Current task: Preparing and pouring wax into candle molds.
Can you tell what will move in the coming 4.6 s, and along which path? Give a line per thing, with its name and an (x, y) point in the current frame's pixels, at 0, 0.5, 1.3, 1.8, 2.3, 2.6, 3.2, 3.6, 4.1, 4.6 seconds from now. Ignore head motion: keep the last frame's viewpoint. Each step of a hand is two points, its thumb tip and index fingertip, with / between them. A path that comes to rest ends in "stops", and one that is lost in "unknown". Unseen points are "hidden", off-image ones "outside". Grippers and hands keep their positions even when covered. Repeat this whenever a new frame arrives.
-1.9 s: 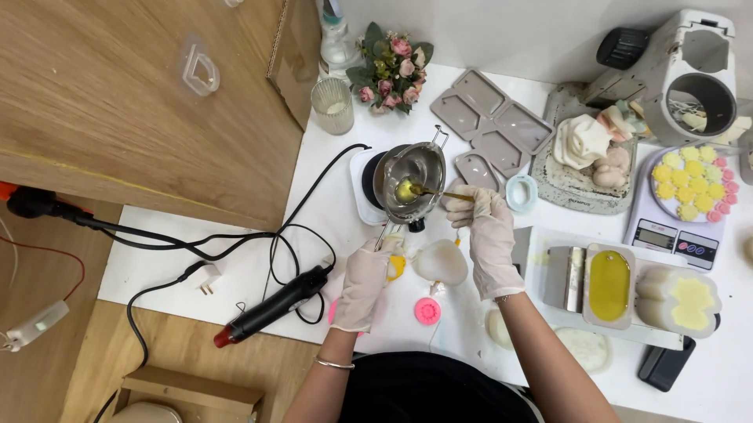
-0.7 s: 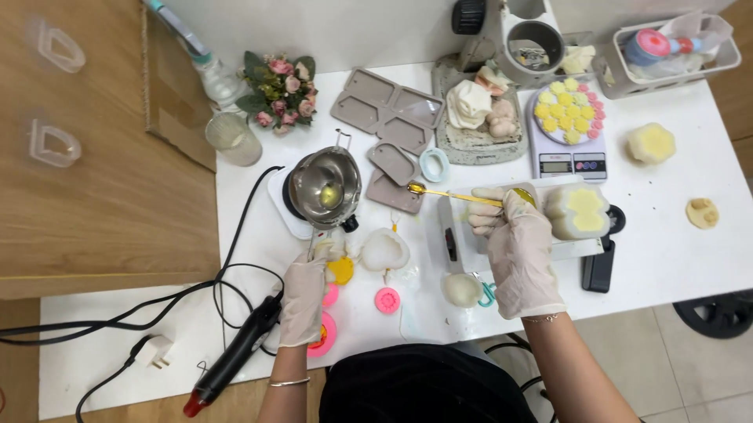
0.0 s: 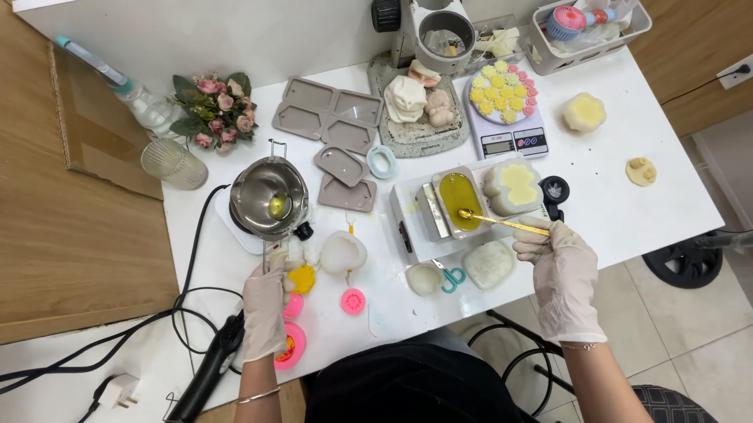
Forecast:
long gold spoon: (506, 223) (496, 232) (513, 237) (520, 222) (444, 207) (308, 192) (293, 197) (300, 209) (346, 188) (481, 200)
right hand: (563, 221)/(530, 221) (550, 228)/(520, 230) (573, 232)/(546, 235) (575, 219)/(544, 221) (492, 199)/(465, 200) (346, 176)/(327, 185) (320, 178)/(308, 191) (333, 185)/(318, 198) (388, 172)/(366, 182) (538, 196)/(510, 195)

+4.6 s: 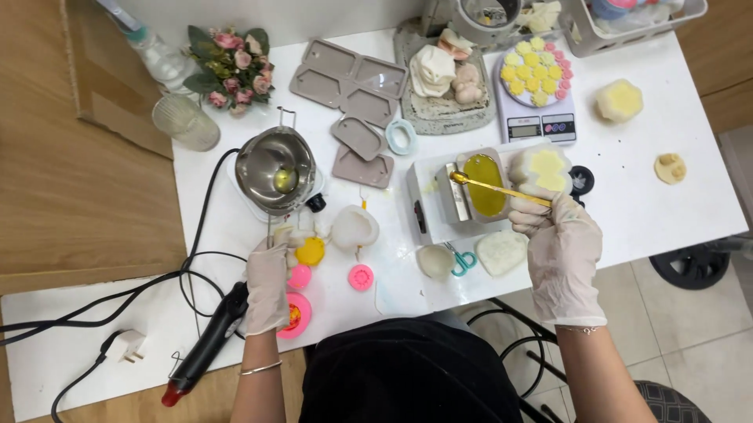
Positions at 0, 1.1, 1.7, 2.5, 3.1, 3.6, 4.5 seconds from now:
long gold spoon: (501, 190) (548, 214) (552, 201) (509, 215) (514, 224) (515, 225) (318, 177)
right hand: (565, 192)/(534, 188) (616, 208)/(579, 212) (612, 204)/(581, 202) (552, 227)/(534, 216) (557, 237)/(540, 228) (558, 242)/(544, 231) (348, 163)/(331, 171)

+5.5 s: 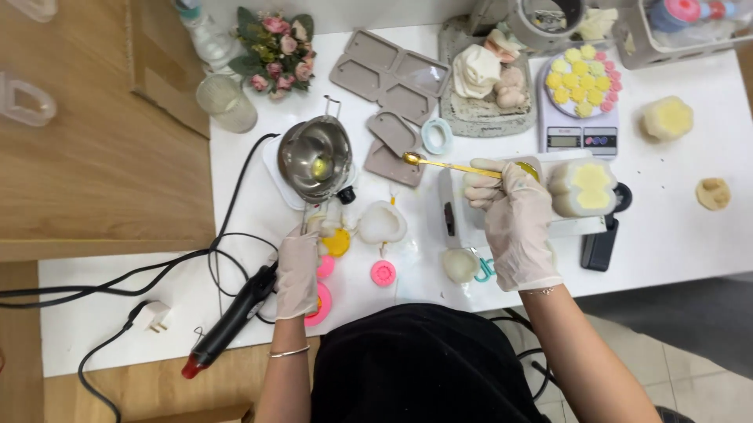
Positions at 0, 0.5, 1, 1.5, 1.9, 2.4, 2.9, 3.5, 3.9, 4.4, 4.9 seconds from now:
long gold spoon: (454, 167) (562, 218) (560, 218) (544, 209) (555, 220) (563, 235) (569, 229) (564, 235) (574, 244) (576, 226) (353, 169)
right hand: (515, 162)/(481, 165) (628, 232)/(597, 224) (626, 227)/(593, 223) (600, 228)/(566, 232) (621, 231)/(588, 227) (629, 246)/(594, 242) (635, 238)/(598, 234) (626, 243)/(592, 238) (633, 255)/(603, 245) (650, 248)/(609, 231) (389, 159)/(370, 165)

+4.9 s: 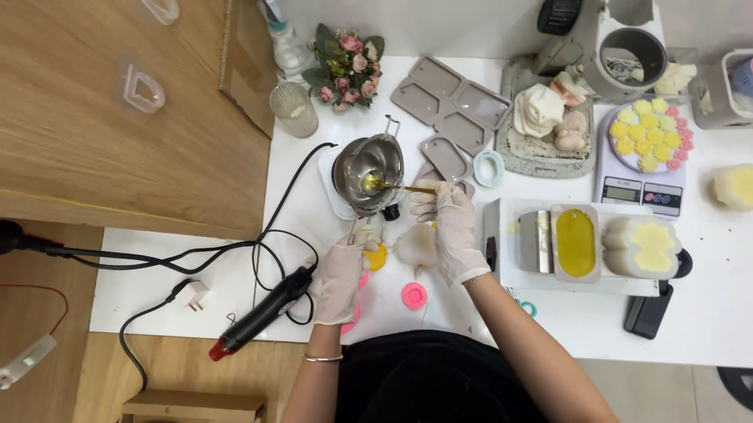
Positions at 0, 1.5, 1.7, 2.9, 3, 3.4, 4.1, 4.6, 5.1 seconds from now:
long gold spoon: (404, 188) (617, 252) (617, 258) (620, 235) (621, 235) (631, 234) (534, 208) (406, 181) (410, 187)
right hand: (442, 184)/(421, 187) (693, 278)/(655, 263) (689, 281)/(653, 267) (693, 249)/(661, 244) (696, 247)/(663, 243) (704, 248)/(672, 245) (619, 216)/(570, 215) (442, 169)/(424, 177) (455, 174)/(432, 184)

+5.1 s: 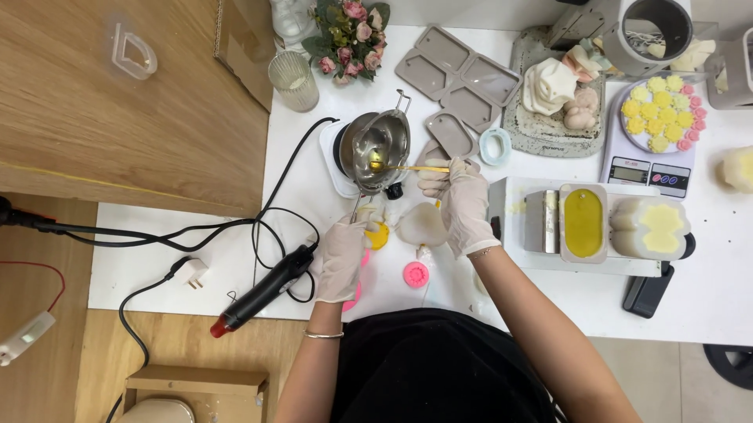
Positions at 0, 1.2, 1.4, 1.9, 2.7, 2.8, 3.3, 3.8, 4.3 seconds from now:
long gold spoon: (412, 168) (627, 228) (631, 229) (648, 229) (674, 254) (666, 259) (429, 176) (407, 171) (453, 162)
right hand: (459, 156)/(435, 165) (712, 248)/(673, 239) (716, 248)/(678, 241) (729, 251)/(688, 242) (746, 286)/(702, 265) (750, 298)/(694, 268) (477, 170)/(452, 171) (454, 164)/(430, 168) (511, 157)/(481, 159)

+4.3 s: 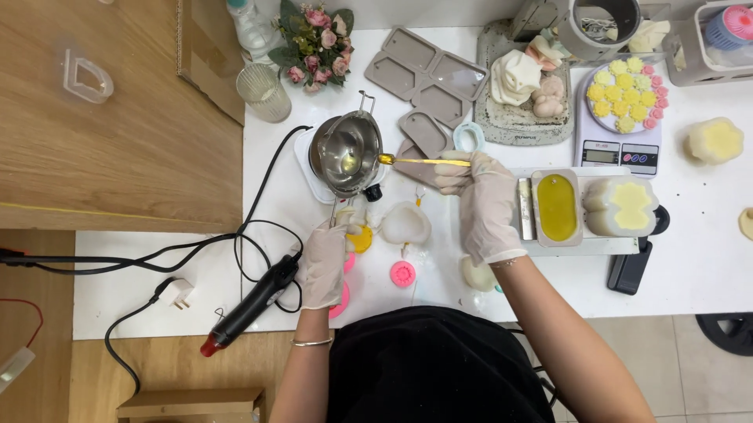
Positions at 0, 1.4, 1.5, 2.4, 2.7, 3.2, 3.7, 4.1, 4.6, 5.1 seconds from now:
long gold spoon: (425, 161) (611, 230) (612, 232) (612, 217) (619, 211) (634, 230) (412, 175) (387, 163) (386, 174) (433, 160)
left hand: (345, 220)/(356, 229) (350, 214)/(356, 219) (348, 217)/(356, 215) (347, 215)/(356, 232) (347, 218)/(357, 231) (344, 219)/(356, 231) (346, 225)/(361, 228) (351, 235)/(361, 222) (348, 230)/(360, 223) (347, 229)/(363, 230)
right hand: (480, 151)/(452, 156) (695, 244)/(652, 237) (696, 248)/(649, 240) (691, 237)/(653, 227) (698, 232)/(659, 222) (707, 252)/(669, 239) (463, 169)/(439, 172) (425, 154)/(406, 161) (427, 163)/(406, 169) (488, 151)/(457, 158)

